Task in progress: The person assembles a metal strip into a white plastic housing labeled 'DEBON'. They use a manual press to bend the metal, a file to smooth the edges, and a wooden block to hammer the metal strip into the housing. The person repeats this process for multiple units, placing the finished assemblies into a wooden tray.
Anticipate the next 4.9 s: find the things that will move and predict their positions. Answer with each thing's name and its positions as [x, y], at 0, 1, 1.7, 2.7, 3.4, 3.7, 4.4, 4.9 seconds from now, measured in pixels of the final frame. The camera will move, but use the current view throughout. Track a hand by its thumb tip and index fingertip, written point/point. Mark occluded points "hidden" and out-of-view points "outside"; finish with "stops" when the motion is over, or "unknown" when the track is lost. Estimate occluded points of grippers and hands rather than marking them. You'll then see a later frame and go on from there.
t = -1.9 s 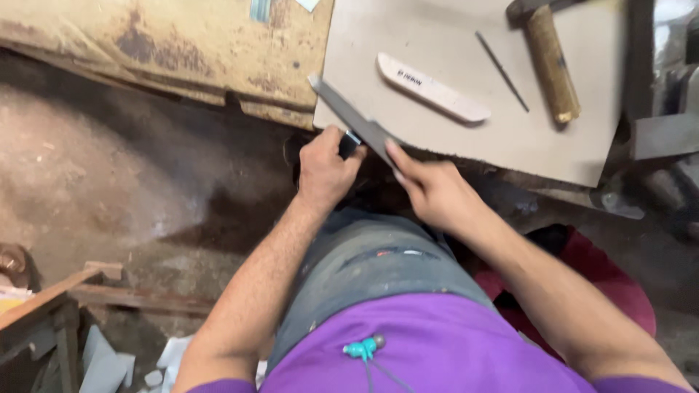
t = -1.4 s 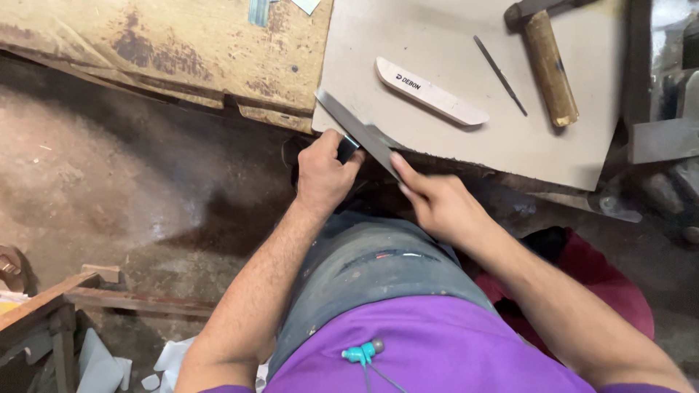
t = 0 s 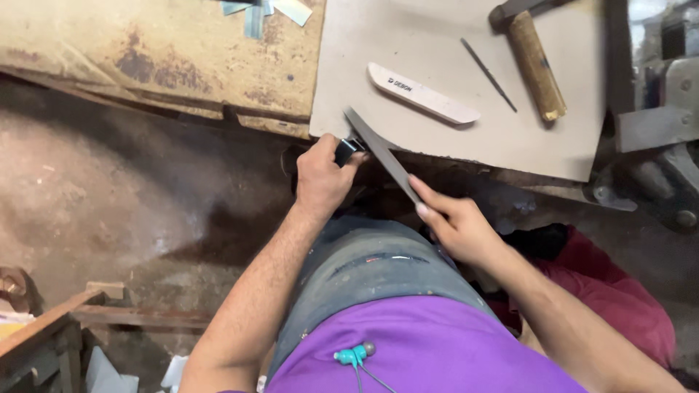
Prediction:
flat file with wooden handle: [403, 180] [387, 148] [392, 186] [441, 148] [585, 127] stops
bent dark metal strip: [344, 153] [343, 152] [343, 156] [345, 155] [388, 191] [395, 167] [438, 102] [424, 98]
left hand: [363, 155]/[339, 154] [365, 152]/[341, 153] [358, 153]/[340, 152] [368, 157]/[344, 152] [395, 167]/[386, 150] [384, 156]/[398, 124] [356, 62]/[359, 40] [375, 53]/[369, 57]
right hand: [410, 197]/[400, 164] [405, 177]/[397, 141] [405, 207]/[395, 173] [451, 197]/[458, 155] [465, 218]/[473, 179] [425, 221]/[403, 197] [478, 128]/[495, 98] [458, 124]/[475, 97]

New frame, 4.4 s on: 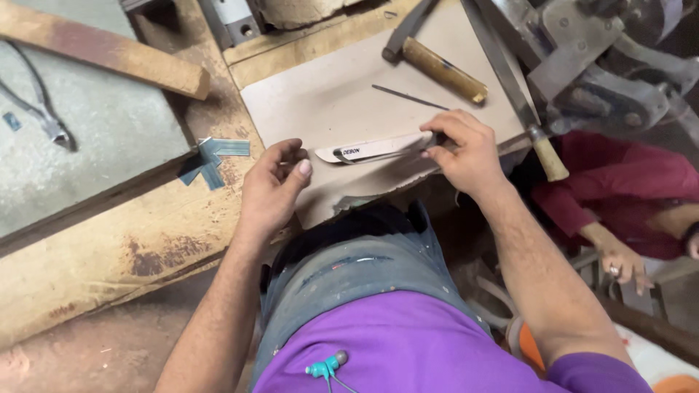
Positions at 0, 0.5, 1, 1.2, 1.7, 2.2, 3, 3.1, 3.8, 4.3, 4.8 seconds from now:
bent dark metal strip: [384, 152] [372, 155] [373, 152] [375, 153] [373, 155] [371, 155] [375, 155] [381, 157] [400, 163] stops
white DEBON piece: [374, 147] [371, 154] [370, 153] [372, 154] [371, 157] [370, 158] [374, 154] [381, 157] [407, 159] stops
left hand: [306, 163]/[298, 141] [316, 149]/[312, 148] [327, 156]/[317, 145] [329, 154]/[318, 146] [319, 161]/[318, 147] [328, 163]/[319, 153] [349, 176]/[327, 156] [359, 171]/[332, 153] [419, 166]/[387, 158] [419, 176]/[392, 168] [414, 176]/[388, 169]
right hand: [427, 152]/[426, 127] [410, 158]/[411, 133] [411, 153]/[409, 130] [410, 153]/[412, 129] [408, 156]/[410, 130] [407, 155]/[406, 131] [402, 157]/[399, 136] [409, 164]/[403, 143] [413, 167]/[398, 152] [411, 152]/[404, 137] [411, 155]/[405, 136]

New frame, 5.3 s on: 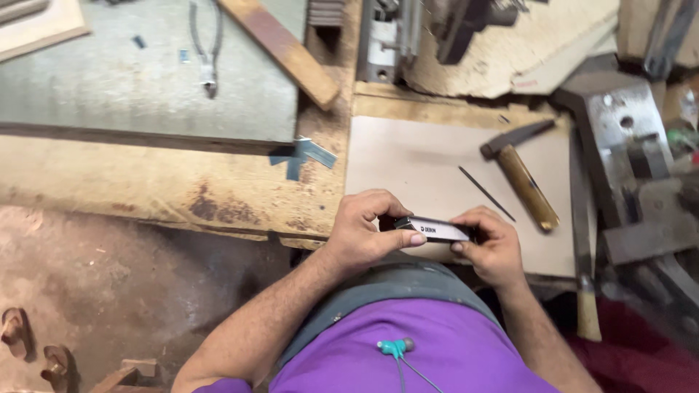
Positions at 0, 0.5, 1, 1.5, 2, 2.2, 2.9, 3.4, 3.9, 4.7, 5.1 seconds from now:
bent dark metal strip: [435, 230] [378, 224] [183, 185] [39, 140] [80, 105] [93, 107] [149, 109] [137, 101] [93, 125] [78, 103] [61, 105]
white DEBON piece: [438, 230] [388, 220] [220, 187] [96, 150] [126, 118] [138, 120] [193, 124] [184, 116] [142, 140] [122, 120] [109, 128]
slotted wooden tray: [16, 16] [16, 16] [16, 16] [16, 16] [16, 16] outside [27, 69] [33, 71] [26, 40] [20, 39] [20, 39]
left hand: [418, 239]/[403, 223] [348, 231]/[336, 211] [135, 201]/[123, 173] [3, 153]/outside outside outside [19, 115]/[37, 94] outside [29, 98]/[14, 69] [38, 99]/[42, 107] [24, 100]/[23, 107]
right hand: [452, 246]/[453, 224] [403, 237]/[403, 217] [222, 200]/[217, 178] [80, 153]/[63, 132] [99, 116]/[90, 92] [110, 114]/[104, 91] [150, 131]/[153, 112] [132, 129]/[145, 111] [106, 131]/[104, 108] [99, 109]/[87, 103] [98, 107]/[84, 106]

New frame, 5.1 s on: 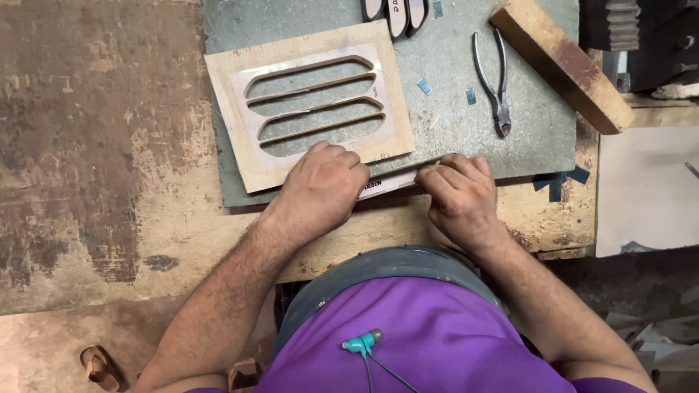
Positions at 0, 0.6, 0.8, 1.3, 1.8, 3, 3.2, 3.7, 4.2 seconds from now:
bent dark metal strip: [390, 177] [335, 138] [323, 137] stops
long wooden block: [562, 63] [562, 63] [562, 63] [562, 63] [562, 63] [562, 63] [558, 56] [544, 80] [412, 144]
left hand: [349, 178]/[353, 186] [262, 162]/[270, 126] [288, 168]/[275, 128] [290, 164]/[276, 134] [301, 165]/[278, 127] [256, 159]/[237, 131] [237, 141]/[226, 128] [235, 149]/[227, 143] [235, 146]/[228, 143]
right hand: [435, 174]/[421, 175] [393, 131]/[377, 138] [375, 123]/[362, 132] [357, 138]/[367, 110] [379, 127]/[375, 107] [479, 111]/[497, 91] [545, 93]/[588, 52] [529, 121]/[555, 69] [420, 187]/[414, 145]

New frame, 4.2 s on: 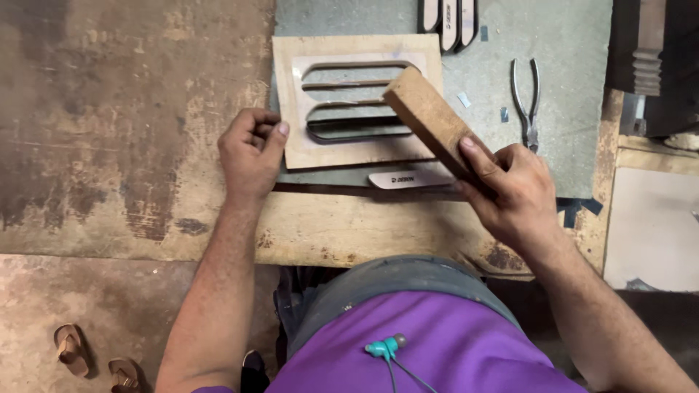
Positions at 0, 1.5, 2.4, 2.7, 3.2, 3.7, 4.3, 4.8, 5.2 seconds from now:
white DEBON piece: [421, 178] [421, 178] [421, 178] [421, 178] [422, 174] [373, 125] [364, 128] stops
long wooden block: [453, 142] [470, 139] [540, 120] [571, 109] [572, 117] [572, 117] [572, 117] [572, 117] [577, 108]
left hand: [284, 124]/[277, 119] [282, 120]/[278, 117] [285, 132]/[280, 130] [328, 152]/[323, 145] [295, 146]/[297, 120] [319, 144]/[313, 105] [340, 139]/[323, 113] [349, 140]/[333, 105] [386, 137]/[382, 109]
right hand: [454, 184]/[457, 142] [466, 178]/[475, 136] [515, 168]/[546, 127] [547, 138]/[585, 103] [440, 180]/[445, 160] [403, 137]/[404, 111] [380, 138]/[386, 110] [457, 107]/[477, 74] [545, 113]/[580, 113]

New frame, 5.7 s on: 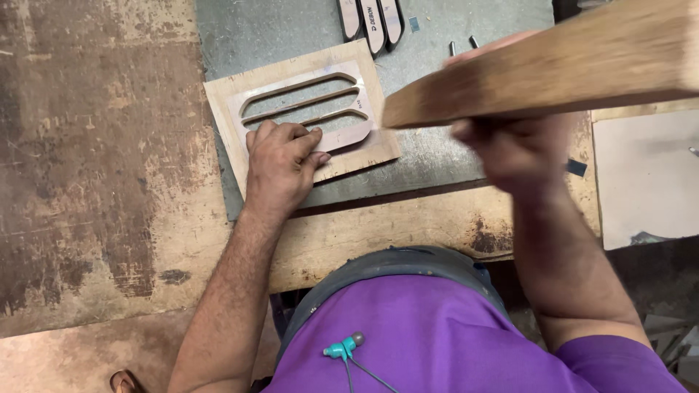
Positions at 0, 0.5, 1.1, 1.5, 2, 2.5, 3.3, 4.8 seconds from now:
bent dark metal strip: [319, 147] [319, 147] [319, 147] [319, 147] [319, 147] [319, 147] [319, 147] [258, 152]
white DEBON piece: [324, 141] [324, 141] [324, 141] [324, 141] [324, 141] [324, 141] [324, 141] [261, 149]
slotted wooden tray: [303, 115] [303, 115] [303, 115] [303, 115] [303, 115] [303, 115] [302, 125] [290, 155]
long wooden block: [524, 76] [457, 74] [455, 68] [386, 103] [234, 123] [227, 124] [527, 83] [527, 85]
left hand: [329, 157]/[320, 135] [330, 160]/[319, 137] [328, 158]/[318, 132] [232, 152]/[222, 147] [232, 155]/[226, 154] [233, 154]/[227, 152] [235, 153]/[218, 140] [222, 168]/[214, 153]
right hand: [461, 127]/[485, 70] [393, 124]/[400, 89] [400, 113]/[407, 76] [345, 147]/[350, 101] [243, 177]/[237, 155] [240, 181]/[235, 153] [504, 78]/[543, 50] [350, 192]/[326, 171]

